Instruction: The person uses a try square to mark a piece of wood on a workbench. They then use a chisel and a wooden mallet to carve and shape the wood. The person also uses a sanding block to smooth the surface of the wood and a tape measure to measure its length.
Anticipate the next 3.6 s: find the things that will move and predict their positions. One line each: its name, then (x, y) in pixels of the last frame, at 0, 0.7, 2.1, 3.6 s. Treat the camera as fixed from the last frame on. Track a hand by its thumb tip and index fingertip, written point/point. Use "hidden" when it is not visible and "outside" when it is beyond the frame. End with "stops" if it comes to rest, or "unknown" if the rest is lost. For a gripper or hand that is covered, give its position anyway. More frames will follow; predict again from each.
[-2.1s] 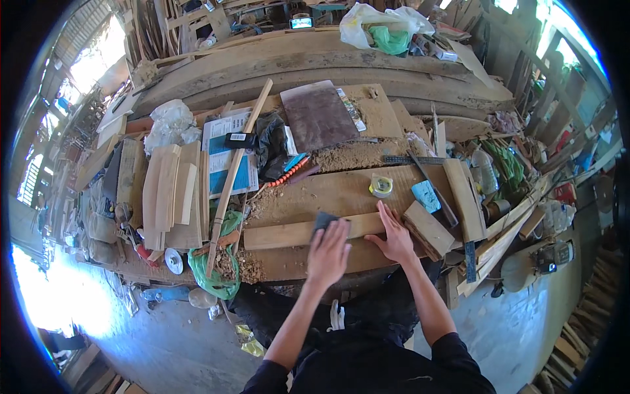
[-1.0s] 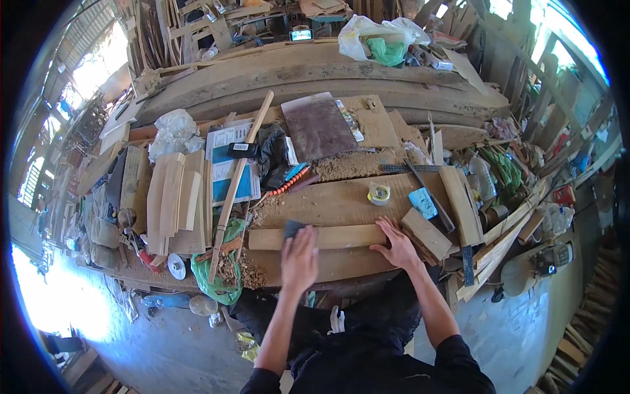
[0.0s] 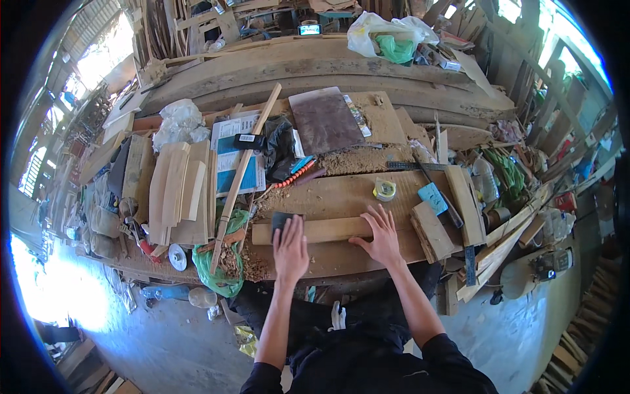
dark sanding block: (285, 225) (313, 227) (327, 224) (330, 227)
left hand: (307, 238)/(304, 218) (333, 245)/(332, 225) (345, 244)/(345, 223) (347, 247)/(348, 227)
right hand: (351, 240)/(364, 214) (361, 242)/(371, 215) (364, 240)/(376, 206) (363, 240)/(377, 206)

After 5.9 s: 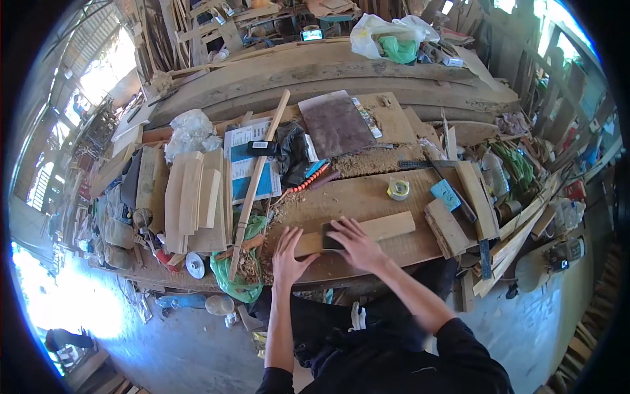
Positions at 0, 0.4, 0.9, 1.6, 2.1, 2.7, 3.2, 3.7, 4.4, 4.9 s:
dark sanding block: (335, 236) (382, 223) (340, 233) (352, 235) (336, 237) (344, 235) (404, 222) (366, 228) (362, 230) (323, 239)
left hand: (314, 255)/(299, 229) (318, 255)/(302, 233) (317, 254)/(302, 231) (327, 250)/(307, 232) (324, 250)/(306, 231) (324, 251)/(305, 234) (330, 251)/(306, 234) (326, 251)/(305, 234) (325, 251)/(306, 234) (318, 250)/(304, 232)
right hand: (340, 251)/(332, 231) (373, 236)/(375, 221) (331, 246)/(327, 230) (339, 249)/(338, 235) (325, 251)/(322, 236) (329, 251)/(327, 237) (384, 232)/(383, 218) (352, 243)/(349, 228) (349, 245)/(345, 231) (312, 258)/(306, 242)

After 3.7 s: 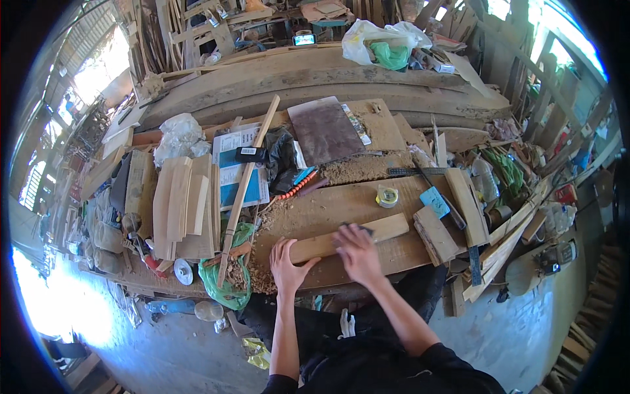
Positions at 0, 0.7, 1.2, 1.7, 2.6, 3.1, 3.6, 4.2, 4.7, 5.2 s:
dark sanding block: (356, 235) (352, 237) (313, 246) (355, 233) (326, 244) (346, 235) (397, 219) (366, 231) (313, 249) (370, 227)
right hand: (342, 250)/(339, 235) (339, 252)/(335, 238) (301, 265)/(296, 249) (336, 248)/(335, 232) (314, 262)/(311, 247) (330, 248)/(328, 234) (381, 229)/(384, 217) (352, 247)/(349, 233) (304, 268)/(297, 254) (353, 243)/(351, 229)

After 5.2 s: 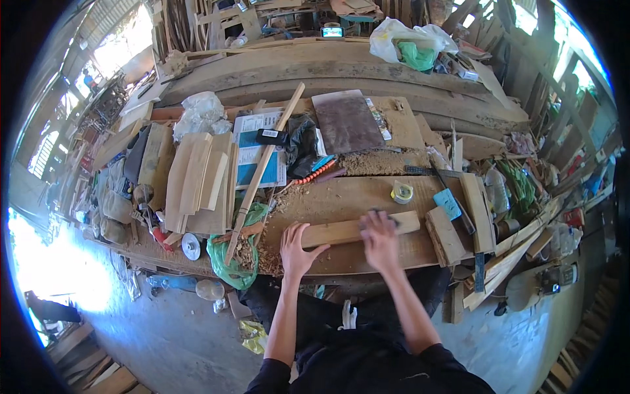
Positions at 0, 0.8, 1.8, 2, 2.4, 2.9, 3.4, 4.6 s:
dark sanding block: (382, 221) (347, 227) (349, 229) (408, 218) (336, 231) (348, 228) (407, 215) (350, 230)
right hand: (363, 235)/(363, 221) (332, 241)/(330, 226) (336, 244)/(333, 229) (389, 228)/(391, 214) (322, 246)/(319, 230) (332, 243)/(330, 226) (390, 224)/(393, 210) (335, 246)/(333, 229)

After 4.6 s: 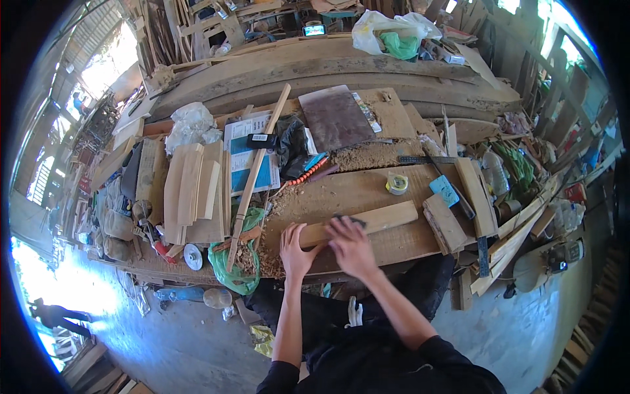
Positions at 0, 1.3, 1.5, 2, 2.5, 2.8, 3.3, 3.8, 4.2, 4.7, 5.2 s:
flat light wooden slat: (354, 225) (354, 224) (353, 226) (354, 225) (354, 224) (353, 227) (355, 249) (354, 252) (347, 243) stops
dark sanding block: (348, 226) (327, 232) (364, 220) (321, 231) (405, 224) (409, 236) (358, 198) stops
left hand: (319, 244)/(304, 224) (317, 243)/(304, 223) (322, 243)/(305, 224) (317, 242)/(302, 223) (342, 237)/(324, 212) (352, 236)/(345, 216) (357, 259)/(359, 240) (351, 267)/(357, 249) (342, 257)/(346, 239) (344, 256)/(347, 238) (346, 235)/(345, 225)
right hand: (334, 243)/(331, 226) (315, 250)/(311, 234) (351, 236)/(348, 220) (310, 248)/(304, 233) (405, 232)/(402, 221) (411, 236)/(409, 231) (372, 207)/(377, 185) (468, 229)/(473, 221) (480, 203)/(488, 194) (420, 227)/(421, 218) (386, 197)/(394, 171)

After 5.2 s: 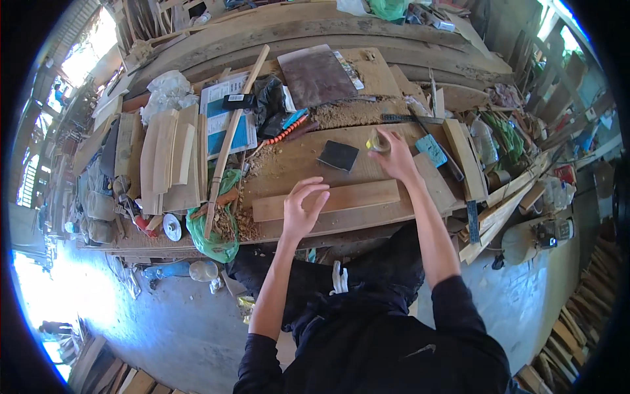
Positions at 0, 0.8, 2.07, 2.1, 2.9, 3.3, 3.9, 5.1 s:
yellow and silver tape measure: (379, 143) (380, 189) (414, 197) (415, 198) (404, 175) (407, 172) (412, 173) (407, 191)
left hand: (326, 194)/(325, 183) (290, 199)/(290, 207) (254, 213)/(248, 216) (254, 214)/(248, 217) (257, 195)/(254, 201) (237, 201)/(233, 205) (241, 212)/(239, 220) (251, 195)/(245, 202)
right hand: (370, 155)/(377, 128) (375, 185)/(376, 187) (414, 193)/(421, 184) (414, 194)/(421, 184) (401, 169)/(407, 161) (407, 167)/(413, 159) (410, 168)/(417, 160) (406, 185)/(413, 181)

